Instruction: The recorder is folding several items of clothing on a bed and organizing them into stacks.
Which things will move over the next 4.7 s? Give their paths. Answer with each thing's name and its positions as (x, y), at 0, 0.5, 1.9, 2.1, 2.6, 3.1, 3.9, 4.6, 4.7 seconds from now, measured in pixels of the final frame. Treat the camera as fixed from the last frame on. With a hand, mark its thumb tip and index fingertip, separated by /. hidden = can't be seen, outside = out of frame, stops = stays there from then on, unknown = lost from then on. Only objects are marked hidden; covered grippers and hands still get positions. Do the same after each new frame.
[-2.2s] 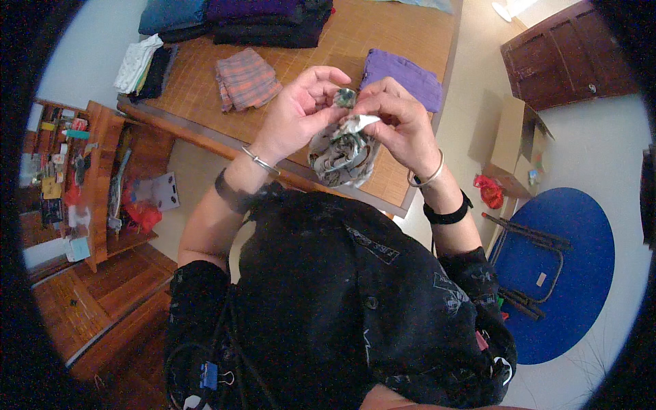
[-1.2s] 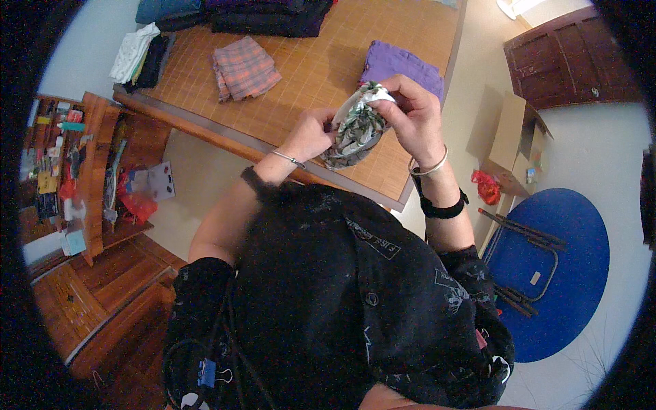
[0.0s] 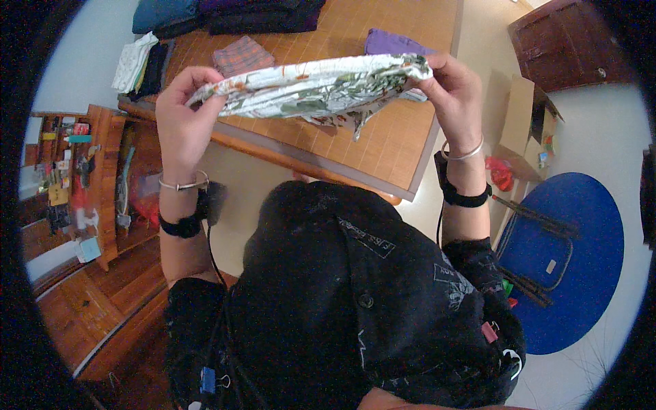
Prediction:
white floral garment: (316, 90) (321, 129) (309, 22) (320, 67) (327, 99) (333, 94) (334, 94) (341, 101) (338, 98)
left hand: (220, 89)/(217, 80) (225, 151)/(224, 139) (233, 18)/(233, 10) (249, 82)/(251, 73) (278, 141)/(279, 135) (292, 131)/(289, 126) (298, 148)/(304, 132) (303, 145)/(306, 141) (303, 131)/(304, 128)
right hand: (417, 73)/(414, 68) (400, 152)/(396, 145) (391, 21)/(389, 17) (390, 85)/(390, 81) (369, 150)/(369, 149) (373, 130)/(371, 131) (365, 144)/(359, 133) (384, 143)/(380, 134) (384, 131)/(382, 122)

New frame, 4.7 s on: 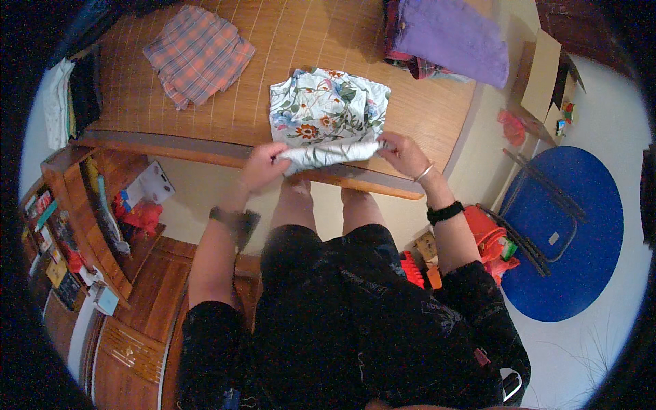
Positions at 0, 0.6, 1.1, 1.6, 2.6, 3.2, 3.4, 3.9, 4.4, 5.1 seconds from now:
white floral garment: (329, 119) (332, 103) (348, 93) (451, 27) (467, 36) stops
orange and gray plaid shirt: (199, 56) (199, 56) (199, 56) (199, 56) (215, 57) (292, 107) (296, 108) (288, 97) (289, 117) (273, 130)
left hand: (291, 157)/(292, 152) (295, 104)/(281, 102) (315, 95)/(310, 86) (402, 27)/(395, 1) (201, 83)/(194, 84) (282, 138)/(279, 138) (277, 142)/(275, 143) (288, 121)/(283, 119) (270, 129)/(269, 119) (250, 175)/(246, 163)
right hand: (385, 150)/(383, 139) (375, 104)/(386, 90) (395, 108)/(394, 100) (497, 57)/(502, 48) (421, 126)/(419, 119) (372, 164)/(371, 152) (365, 150)/(367, 135) (330, 121)/(331, 112) (326, 166)/(322, 155) (329, 129)/(324, 113)

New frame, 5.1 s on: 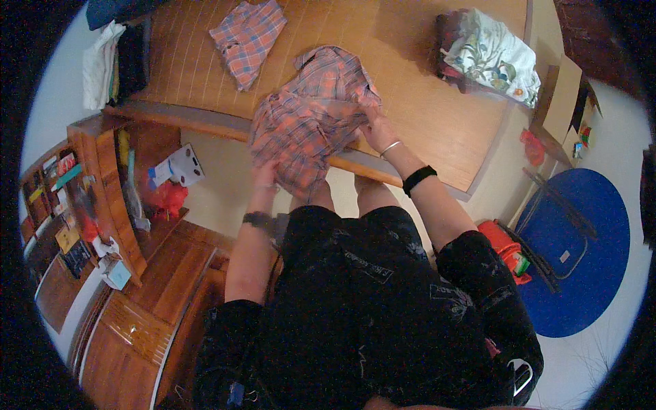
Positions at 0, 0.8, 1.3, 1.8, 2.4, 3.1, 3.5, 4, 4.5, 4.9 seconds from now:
orange and gray plaid shirt: (314, 116) (321, 112) (324, 101) (323, 107) (328, 112) (333, 115) stops
left hand: (279, 157)/(275, 146) (284, 146)/(268, 137) (317, 114)/(293, 104) (299, 118)/(292, 115) (260, 139)/(256, 130) (269, 123)/(261, 121) (273, 121)/(270, 113) (286, 100)/(284, 91) (280, 101)/(281, 95) (289, 91)/(285, 88)
right hand: (362, 123)/(359, 107) (394, 141)/(395, 133) (350, 121)/(351, 103) (352, 122)/(354, 115) (380, 158)/(381, 152) (386, 163)/(389, 153) (338, 168)/(338, 161) (355, 177)/(355, 174) (351, 180)/(351, 176) (361, 156)/(361, 156)

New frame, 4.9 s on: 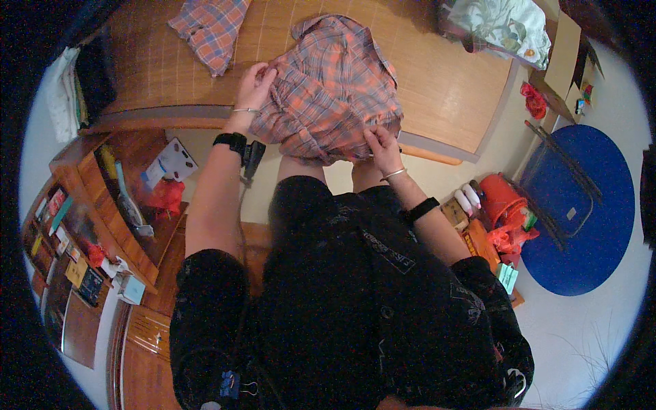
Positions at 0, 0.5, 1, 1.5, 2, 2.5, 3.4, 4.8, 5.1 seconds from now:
orange and gray plaid shirt: (328, 94) (331, 89) (330, 88) (319, 90) (331, 110) (382, 170) (394, 254) (398, 80) (389, 263)
left hand: (274, 70)/(269, 67) (275, 74)/(265, 72) (255, 107)/(250, 100) (220, 95)/(219, 81) (185, 153)/(176, 135) (202, 209)/(193, 201) (139, 271)/(117, 264) (184, 220)/(171, 211) (137, 292)/(125, 283)
right hand: (364, 132)/(364, 131) (352, 136)/(356, 129) (351, 135)/(350, 128) (328, 141)/(340, 128) (388, 127)/(384, 116) (517, 179)/(518, 163) (602, 180)/(602, 157) (558, 126)/(558, 106) (590, 174)/(589, 156)

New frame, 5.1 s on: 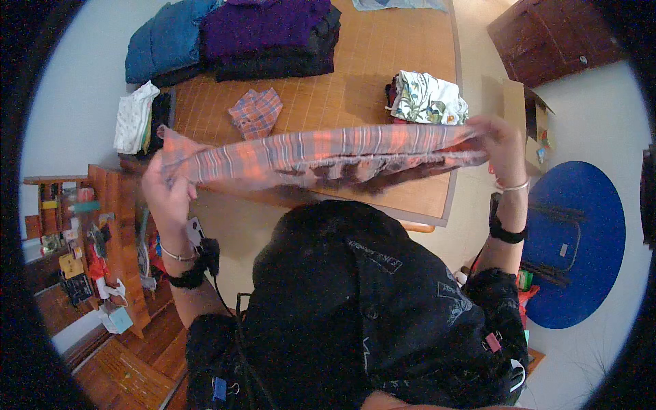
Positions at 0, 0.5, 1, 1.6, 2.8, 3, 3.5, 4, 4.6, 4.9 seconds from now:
orange and gray plaid shirt: (326, 156) (326, 120) (316, 75) (315, 138) (322, 138) (322, 130) (320, 122) (326, 123) (332, 129) (328, 124)
left hand: (191, 158)/(189, 149) (202, 66)/(205, 62) (172, 97)/(169, 83) (262, 188)/(258, 181) (281, 193)/(279, 187) (295, 177)/(290, 170) (369, 116)/(360, 105) (367, 95)/(365, 96) (375, 88)/(374, 90) (345, 82)/(342, 83)
right hand: (483, 135)/(471, 123) (454, 64)/(449, 62) (474, 72)/(473, 63) (393, 185)/(388, 182) (389, 142)/(394, 139) (387, 121)/(391, 120) (367, 115)/(368, 110) (369, 158)/(375, 149) (392, 196)/(395, 194) (365, 193)/(368, 184)

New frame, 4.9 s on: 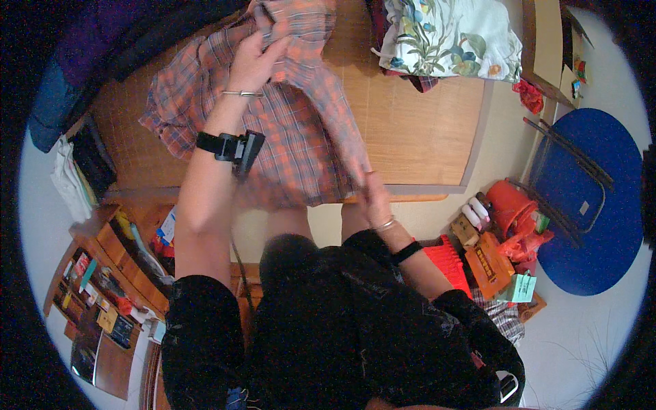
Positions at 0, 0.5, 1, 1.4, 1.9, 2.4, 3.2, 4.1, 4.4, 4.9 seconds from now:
orange and gray plaid shirt: (285, 111) (272, 111) (273, 120) (264, 126) (233, 156) (264, 137) (297, 116) (294, 108) (292, 116) (278, 104)
left hand: (289, 39)/(287, 37) (260, 78)/(253, 74) (184, 136)/(179, 134) (189, 118)/(193, 122) (194, 123)/(184, 118) (224, 161)/(216, 154) (295, 204)/(297, 195) (272, 197)/(281, 183) (281, 199)/(286, 187) (255, 162)/(254, 153)
right hand: (361, 185)/(364, 172) (338, 194)/(332, 176) (343, 165)/(337, 158) (328, 168)/(325, 164) (203, 131)/(196, 112) (226, 86)/(223, 73) (315, 59)/(316, 50) (360, 177)/(345, 169) (350, 177)/(342, 170) (343, 136)/(349, 132)

